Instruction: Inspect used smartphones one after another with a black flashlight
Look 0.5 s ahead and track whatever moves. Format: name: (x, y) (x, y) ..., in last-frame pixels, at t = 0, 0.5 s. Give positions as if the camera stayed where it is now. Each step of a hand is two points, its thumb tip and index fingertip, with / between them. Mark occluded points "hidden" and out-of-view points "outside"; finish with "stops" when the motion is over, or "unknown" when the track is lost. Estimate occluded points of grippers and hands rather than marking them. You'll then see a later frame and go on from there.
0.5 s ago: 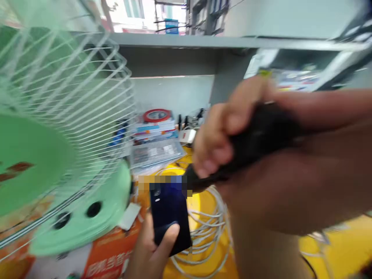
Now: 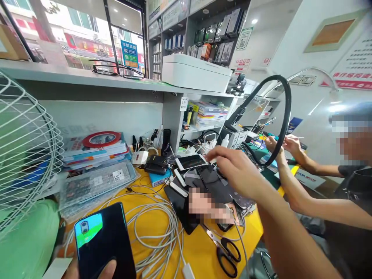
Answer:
right hand: (217, 160)/(207, 163) (241, 182)/(231, 175)

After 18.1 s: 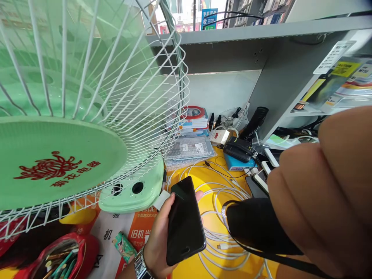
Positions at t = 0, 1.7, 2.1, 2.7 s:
black smartphone with glossy blue back: hidden (191, 213) (239, 198) (346, 165)

